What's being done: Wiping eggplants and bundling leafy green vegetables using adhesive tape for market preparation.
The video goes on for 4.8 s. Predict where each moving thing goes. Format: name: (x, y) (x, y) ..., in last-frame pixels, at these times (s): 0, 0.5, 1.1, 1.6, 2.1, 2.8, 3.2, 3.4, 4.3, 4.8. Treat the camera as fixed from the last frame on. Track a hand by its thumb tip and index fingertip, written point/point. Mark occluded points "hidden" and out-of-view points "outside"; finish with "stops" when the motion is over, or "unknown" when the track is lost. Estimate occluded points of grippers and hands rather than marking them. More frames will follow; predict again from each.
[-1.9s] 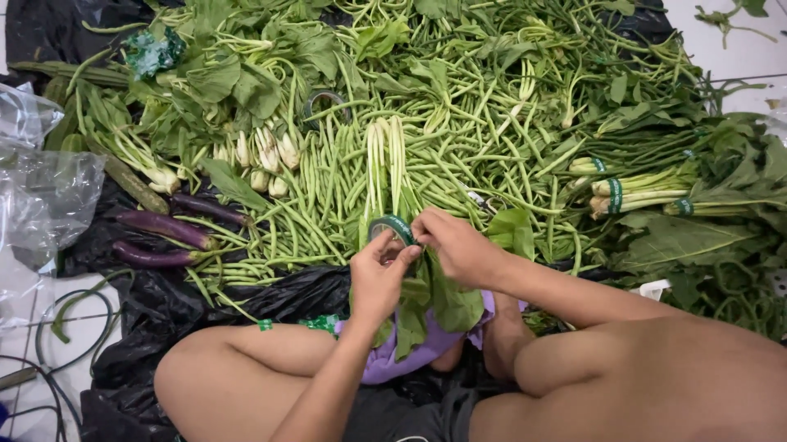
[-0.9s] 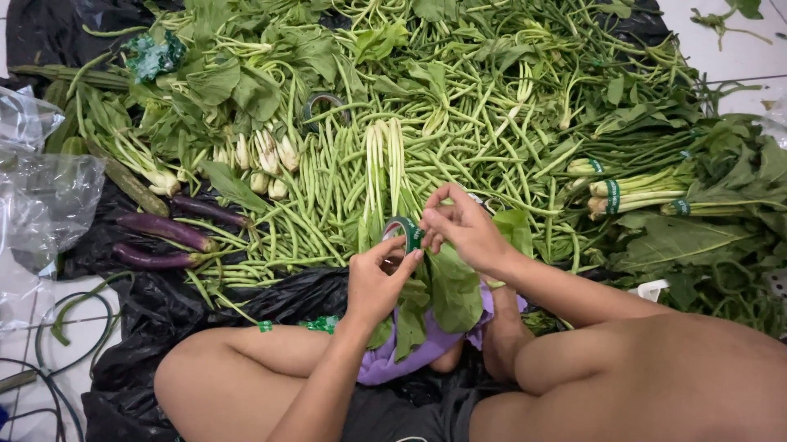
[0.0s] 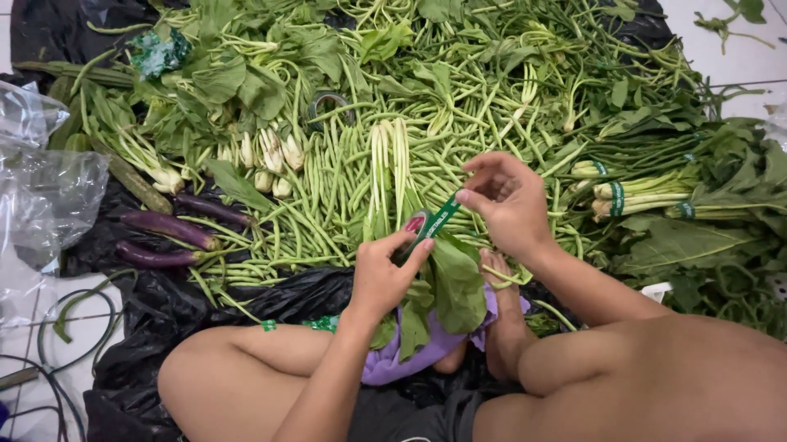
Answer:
roll of green printed tape: (414, 230) (415, 234) (415, 229) (416, 225) (410, 236) (417, 259) (413, 310) (420, 348) (435, 359) (427, 339)
left hand: (430, 243)/(423, 256) (428, 241)/(426, 246) (428, 234)/(424, 243) (425, 240)/(420, 235) (428, 243)/(413, 258) (435, 264)/(406, 276) (440, 294)/(439, 239) (459, 344)/(455, 245) (448, 356)/(460, 246) (449, 338)/(432, 234)
right hand: (458, 198)/(466, 165) (471, 191)/(493, 153) (471, 189)/(497, 159) (475, 183)/(503, 162) (475, 179)/(509, 163) (476, 180)/(512, 158) (474, 196)/(495, 159) (470, 221)/(471, 180) (478, 205)/(468, 188) (493, 205)/(482, 197)

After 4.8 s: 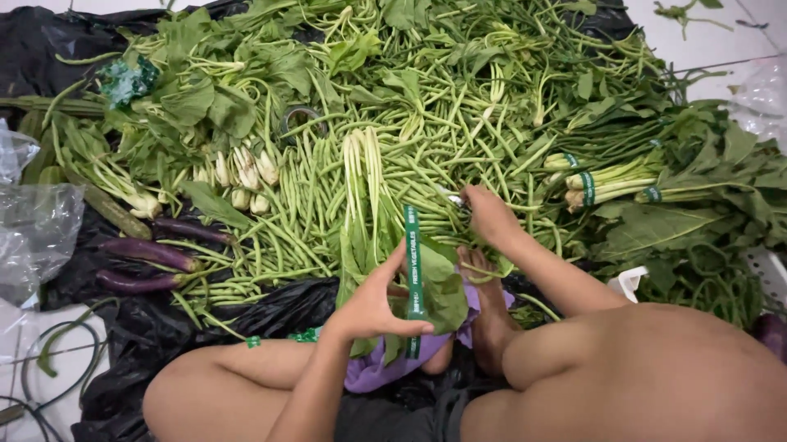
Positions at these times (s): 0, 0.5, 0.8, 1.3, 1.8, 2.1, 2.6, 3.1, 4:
roll of green printed tape: (413, 341) (404, 336) (400, 329) (396, 321) (396, 323) (397, 324) (398, 323) (399, 314) (384, 305)
small metal scissors: (459, 201) (472, 204) (496, 180) (465, 249) (439, 278) (435, 275) (436, 277) (421, 266) (472, 217)
left hand: (434, 339)/(414, 238) (423, 326)/(397, 232) (420, 322)/(395, 231) (418, 313)/(382, 228) (417, 312)/(382, 226) (416, 310)/(384, 225) (416, 308)/(382, 226) (412, 290)/(352, 219) (408, 291)/(350, 213)
right hand: (475, 205)/(465, 197) (484, 217)/(478, 204) (496, 194)/(495, 177) (457, 260)/(453, 246) (447, 301)/(429, 283) (444, 297)/(428, 281) (445, 299)/(425, 281) (444, 275)/(416, 264) (484, 224)/(474, 215)

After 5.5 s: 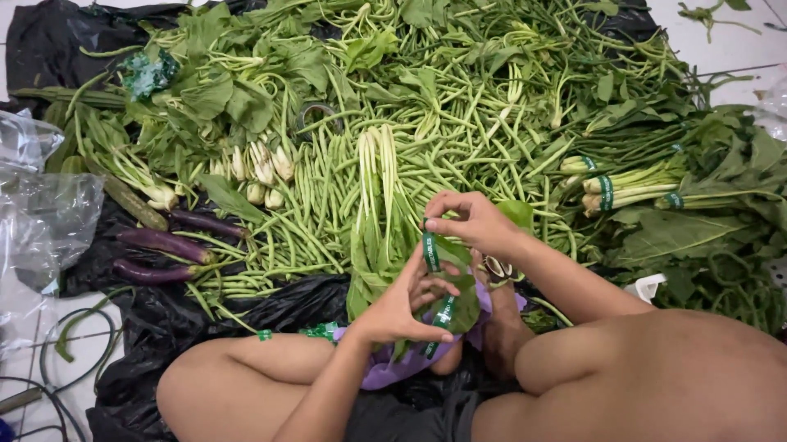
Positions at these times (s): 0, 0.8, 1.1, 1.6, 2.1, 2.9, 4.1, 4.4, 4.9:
roll of green printed tape: (433, 340) (324, 261) (313, 256) (319, 252) (301, 262) stops
strip of green printed tape: (430, 247) (445, 159) (449, 134) (428, 124) (400, 111) hidden (339, 157) (369, 167) (380, 186)
bunch of leafy greens with pale stalks: (385, 221) (385, 221) (385, 221) (400, 225) (388, 218) (318, 259) (367, 248) (379, 254) (387, 254)
left hand: (449, 347)/(428, 240) (337, 250)/(277, 207) (318, 254)/(305, 228) (309, 248)/(314, 231) (374, 168)/(357, 158) (276, 212)/(309, 210) (355, 197)/(332, 180) (371, 208)/(359, 183) (383, 208)/(370, 183)
right hand: (426, 226)/(427, 225) (469, 167)/(498, 127) (413, 165)/(433, 127) (401, 163)/(427, 113) (379, 177)/(387, 117) (372, 179)/(383, 121) (405, 163)/(426, 95) (392, 175)/(376, 162) (398, 192)/(403, 186)

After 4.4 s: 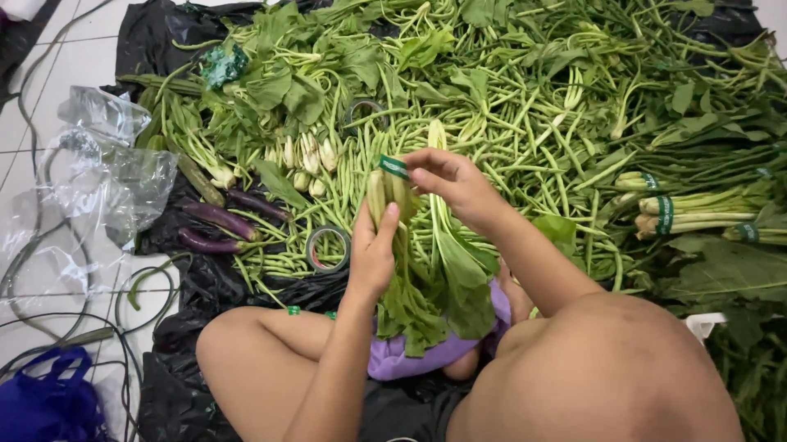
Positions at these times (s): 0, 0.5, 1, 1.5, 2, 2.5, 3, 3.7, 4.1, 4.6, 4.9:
strip of green printed tape: (392, 166) (400, 185) (444, 179) (446, 164) (448, 151) (387, 210) (462, 127) (359, 105) (374, 120) (376, 150) (392, 132)
bunch of leafy greens with pale stalks: (400, 252) (405, 252) (373, 263) (330, 296) (387, 260) (385, 254) (387, 262) (414, 260) (433, 270) (435, 278) (439, 276)
left hand: (390, 206)/(384, 181) (398, 207)/(391, 182) (371, 204)/(368, 194) (268, 201)/(304, 196) (342, 204)/(331, 184) (345, 186)/(321, 182) (373, 220)/(318, 190) (421, 237)/(351, 173) (439, 258)/(399, 179) (421, 250)/(409, 197) (417, 222)/(427, 192)
right hand: (413, 175)/(401, 162) (417, 193)/(423, 187) (460, 173)/(456, 146) (419, 185)/(452, 138) (417, 192)/(454, 127) (393, 243)/(387, 188) (453, 172)/(448, 133) (384, 161)/(346, 118) (424, 185)/(393, 116) (422, 189)/(389, 140) (418, 155)/(393, 105)

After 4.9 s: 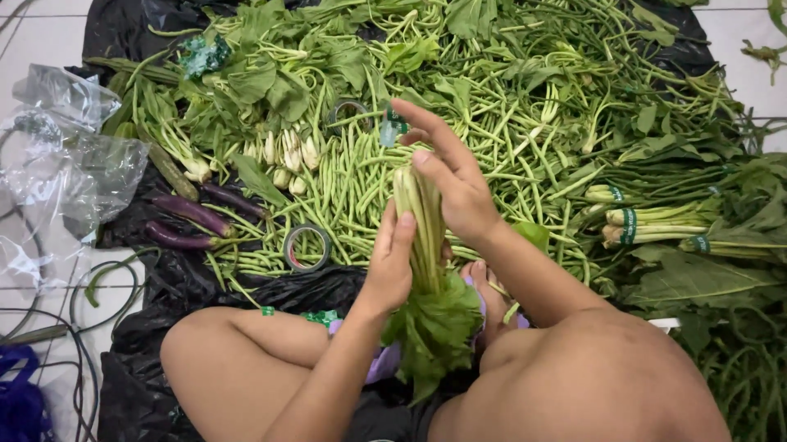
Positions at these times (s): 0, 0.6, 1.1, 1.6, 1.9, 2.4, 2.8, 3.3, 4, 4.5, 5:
strip of green printed tape: (392, 124) (403, 126) (417, 160) (406, 200) (406, 209) (416, 211) (394, 218) (387, 227) (485, 161) (376, 158) (379, 153)
bunch of leafy greens with pale stalks: (428, 270) (433, 279) (400, 271) (387, 263) (381, 261) (393, 265) (386, 264) (376, 262) (364, 282) (405, 295) (413, 298)
left hand: (407, 218)/(417, 189) (423, 230)/(430, 201) (404, 228)/(397, 205) (398, 216)/(375, 199) (383, 219)/(362, 197) (396, 229)/(375, 210) (387, 227)/(364, 208) (371, 223)/(348, 202) (386, 221)/(389, 211) (449, 258)/(438, 236) (434, 286)/(435, 220)
right hand: (416, 149)/(395, 98) (426, 147)/(413, 102) (435, 166)/(425, 123) (429, 199)/(416, 160) (434, 207)/(425, 178) (434, 182)/(428, 163) (471, 145)/(455, 130) (407, 242)/(390, 224) (486, 156)/(483, 155) (407, 169)/(379, 159) (396, 207)/(377, 150)

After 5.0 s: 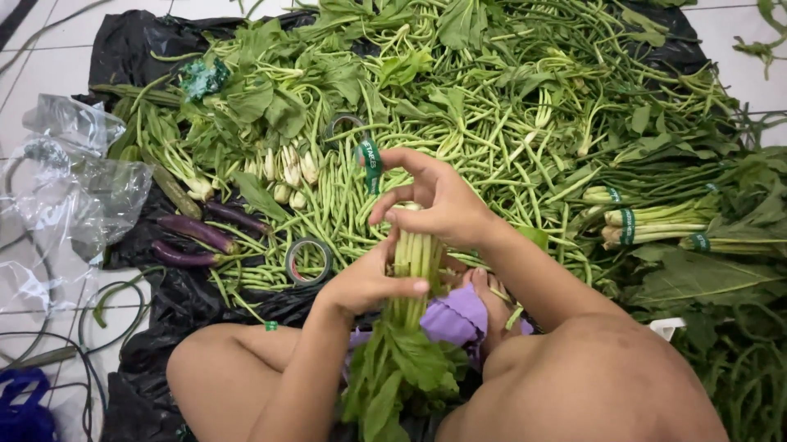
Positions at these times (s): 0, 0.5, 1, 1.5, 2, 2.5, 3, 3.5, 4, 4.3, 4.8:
strip of green printed tape: (370, 163) (410, 184) (391, 246) (395, 246) (401, 246) (407, 249) (401, 253) (396, 250) (382, 251) (379, 262) (379, 230)
bunch of leafy greens with pale stalks: (408, 304) (424, 312) (423, 314) (414, 311) (415, 312) (409, 312) (405, 317) (402, 318) (399, 323) (397, 329) (402, 299)
left hand: (429, 292)/(430, 227) (452, 278)/(445, 247) (446, 262)/(441, 271) (417, 256)/(422, 250) (379, 234)/(430, 263) (367, 232)/(418, 272) (368, 241)/(423, 252) (359, 243)/(408, 262) (343, 260)/(383, 273) (354, 274)/(400, 249) (359, 232)/(402, 224)
right hand: (389, 215)/(368, 160) (422, 180)/(413, 189) (415, 243)/(426, 254) (417, 239)/(429, 255) (417, 249)/(437, 260) (433, 248)/(439, 255) (424, 252)/(417, 253) (421, 246)/(419, 240) (393, 246)/(411, 219) (393, 264)/(395, 219) (420, 231)/(416, 211)

